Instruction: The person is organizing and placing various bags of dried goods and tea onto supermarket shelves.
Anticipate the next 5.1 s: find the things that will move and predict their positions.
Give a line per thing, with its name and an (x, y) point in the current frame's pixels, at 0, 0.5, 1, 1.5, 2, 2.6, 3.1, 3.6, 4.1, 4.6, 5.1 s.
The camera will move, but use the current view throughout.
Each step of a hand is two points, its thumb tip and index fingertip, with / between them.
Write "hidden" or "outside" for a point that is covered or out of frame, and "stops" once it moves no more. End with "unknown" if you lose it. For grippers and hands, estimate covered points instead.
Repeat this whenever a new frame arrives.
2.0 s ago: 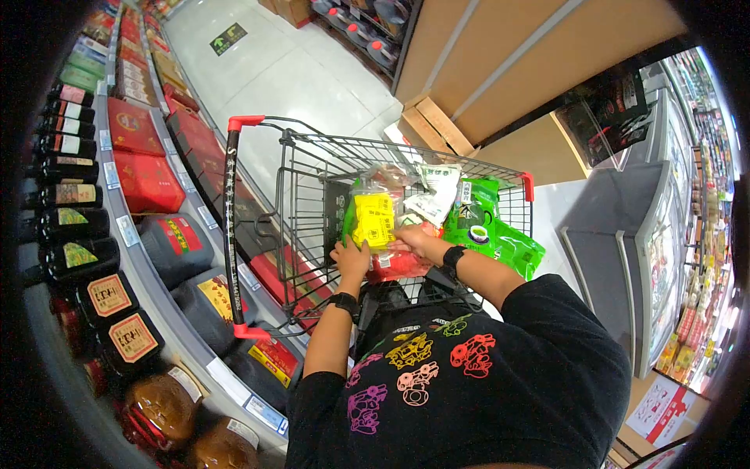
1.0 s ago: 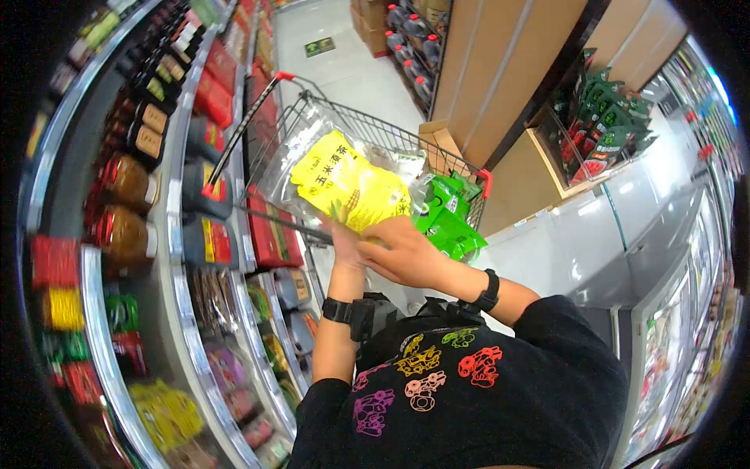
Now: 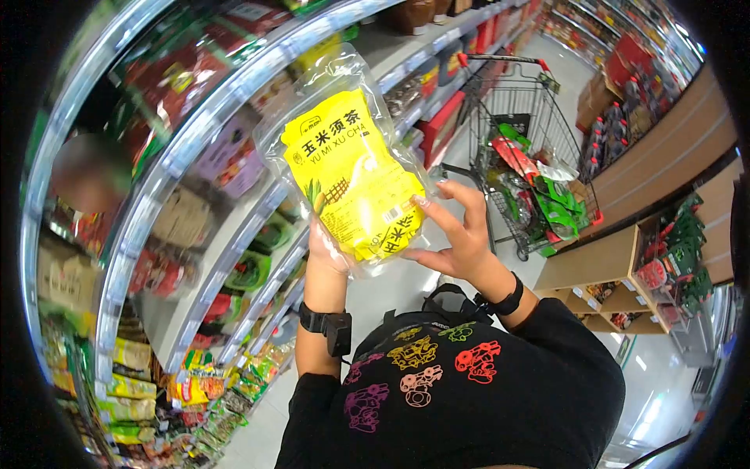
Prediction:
yellow corn silk tea bags: (349, 170) (242, 262) (259, 270) (294, 231) (372, 164) (440, 130) (368, 68) (342, 64) stops
left hand: (316, 192)/(353, 169) (237, 267)/(264, 243) (241, 275)/(272, 248) (314, 245)/(284, 230) (388, 180)/(347, 178) (442, 153)/(411, 137) (365, 87)/(334, 81) (335, 70)/(299, 67) (340, 66)/(309, 61) (285, 97)/(255, 95) (284, 112)/(252, 112)
right hand: (408, 249)/(421, 203) (317, 320)/(293, 307) (320, 289)/(298, 256) (364, 261)/(351, 225) (423, 219)/(411, 170) (458, 163)/(457, 144) (389, 94)/(388, 71) (355, 80)/(354, 56) (350, 76)/(350, 44) (357, 56)/(367, 35) (327, 101)/(318, 97)

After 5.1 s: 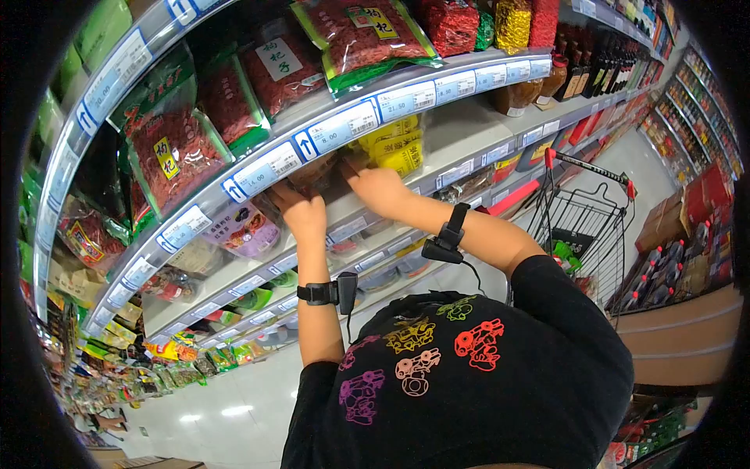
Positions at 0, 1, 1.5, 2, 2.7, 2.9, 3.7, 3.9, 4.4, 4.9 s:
left hand: (309, 188)/(272, 178) (284, 185)/(269, 178) (286, 201)/(277, 195) (317, 230)/(293, 220) (353, 402)/(360, 401) (333, 452)/(338, 446) outside outside outside unknown
right hand: (362, 188)/(355, 180) (332, 175)/(345, 136) (342, 185)/(348, 161) (376, 214)/(386, 172) (401, 333)/(403, 332) (371, 361)/(374, 362) outside outside outside unknown

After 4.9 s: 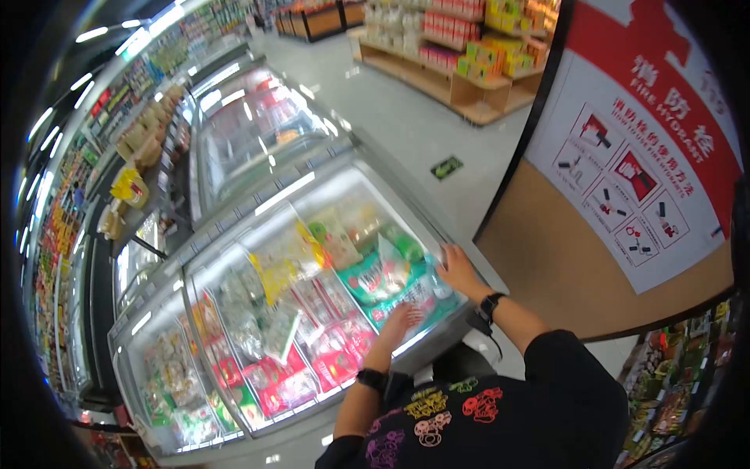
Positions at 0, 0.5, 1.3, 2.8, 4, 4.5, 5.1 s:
sliding glass freezer lid: (316, 287) (324, 291) (293, 309) (308, 289) (288, 303) stops
clear water bottle: hidden hidden hidden (336, 260) (393, 291) (369, 316) (331, 412)
teal bottle cap: hidden hidden hidden (275, 208) (368, 198) (368, 179) hidden
left hand: (407, 305)/(415, 302) (400, 283)/(403, 279) (395, 289)/(383, 279) (353, 277)/(342, 233) (418, 310)/(391, 253) (398, 362)/(381, 277) (314, 336)/(202, 359)
right hand: (440, 265)/(445, 245) (422, 270)/(431, 255) (425, 270)/(423, 263) (427, 270)/(433, 253) (353, 217)/(373, 204) (377, 172)/(350, 192) (439, 308)/(443, 299)

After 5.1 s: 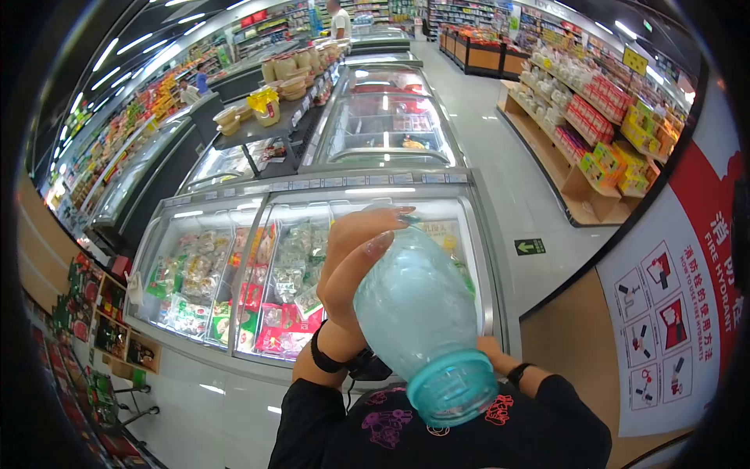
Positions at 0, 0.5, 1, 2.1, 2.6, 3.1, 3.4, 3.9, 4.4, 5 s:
clear water bottle: (416, 311) (461, 293) (430, 318) (397, 325) (384, 349) (281, 436) outside (207, 466) (160, 402) (119, 378)
teal bottle cap: hidden hidden hidden hidden (448, 325) (263, 420) (213, 464) (168, 411) (146, 376) (113, 359)
left hand: (426, 268)/(385, 230) (451, 246)/(437, 216) (452, 268)/(428, 270) (397, 296)/(358, 240) (393, 370)/(379, 336) (295, 447)/(276, 421) outside/(231, 465) outside/(202, 457) (161, 401)/(161, 390) (115, 370)/(120, 368)
right hand: (463, 348)/(470, 344) (471, 355)/(479, 355) (472, 352)/(480, 353) (475, 354)/(481, 352) (444, 327)/(441, 324) (272, 424)/(253, 417) (218, 468)/(207, 461) (187, 452)/(188, 447) (145, 377)/(146, 376) (137, 305)/(136, 294)

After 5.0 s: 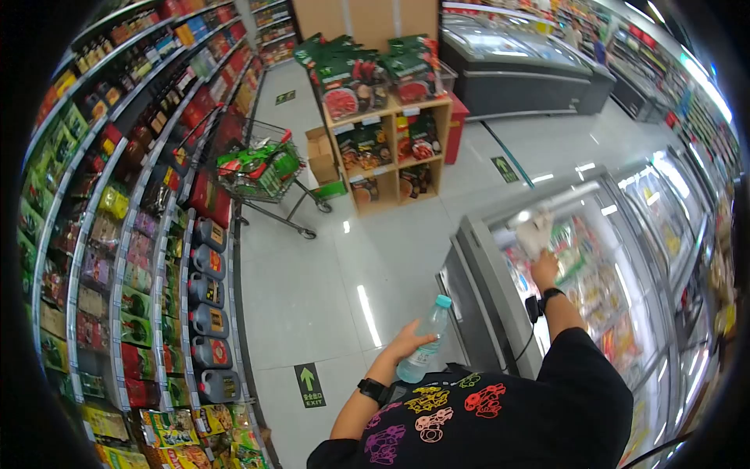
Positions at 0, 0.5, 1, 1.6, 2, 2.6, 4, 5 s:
clear water bottle: (424, 342) (333, 227) (278, 192) (240, 185) (224, 181) (219, 156) (197, 159) (250, 154)
teal bottle cap: (443, 301) (310, 199) (251, 184) (226, 181) (217, 185) (208, 161) (193, 156) (263, 157)
off-white cleaning cloth: (536, 232) (361, 216) (281, 153) (231, 152) (210, 153) (208, 126) (223, 118) (236, 134)
left hand: (437, 335)/(434, 319) (300, 188)/(317, 183) (243, 150)/(263, 146) (201, 158)/(212, 155) (195, 148)/(199, 149) (192, 124)/(195, 124) (180, 123)/(188, 117) (235, 121)/(236, 120)
right hand: (533, 262)/(544, 249) (361, 203)/(354, 202) (273, 161)/(272, 156) (221, 164)/(223, 158) (205, 161)/(210, 149) (203, 136)/(206, 123) (226, 115)/(226, 111) (225, 137)/(236, 137)

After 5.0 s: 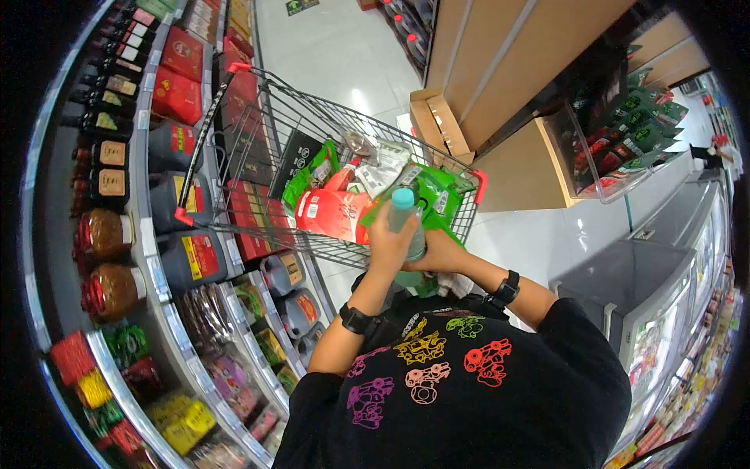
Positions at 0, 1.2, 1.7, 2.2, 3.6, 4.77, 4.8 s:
clear water bottle: (405, 227) (353, 165) (335, 161) (335, 161) (335, 161) hidden hidden
teal bottle cap: (403, 198) (364, 130) (342, 144) (342, 144) (342, 144) hidden hidden
off-white cleaning cloth: (455, 283) (356, 210) (358, 195) (392, 199) (438, 198) stops
large green tea bag: (416, 279) (416, 279) (416, 279) (416, 279) (435, 269) outside outside
left hand: (416, 218)/(403, 200) (266, 164)/(265, 175) (305, 187)/(304, 193) (326, 189)/(325, 198) (413, 270)/(405, 282) outside outside
right hand: (404, 273)/(404, 236) (322, 168)/(332, 171) (348, 182)/(352, 184) (409, 182)/(412, 180) (450, 251)/(444, 254) outside outside

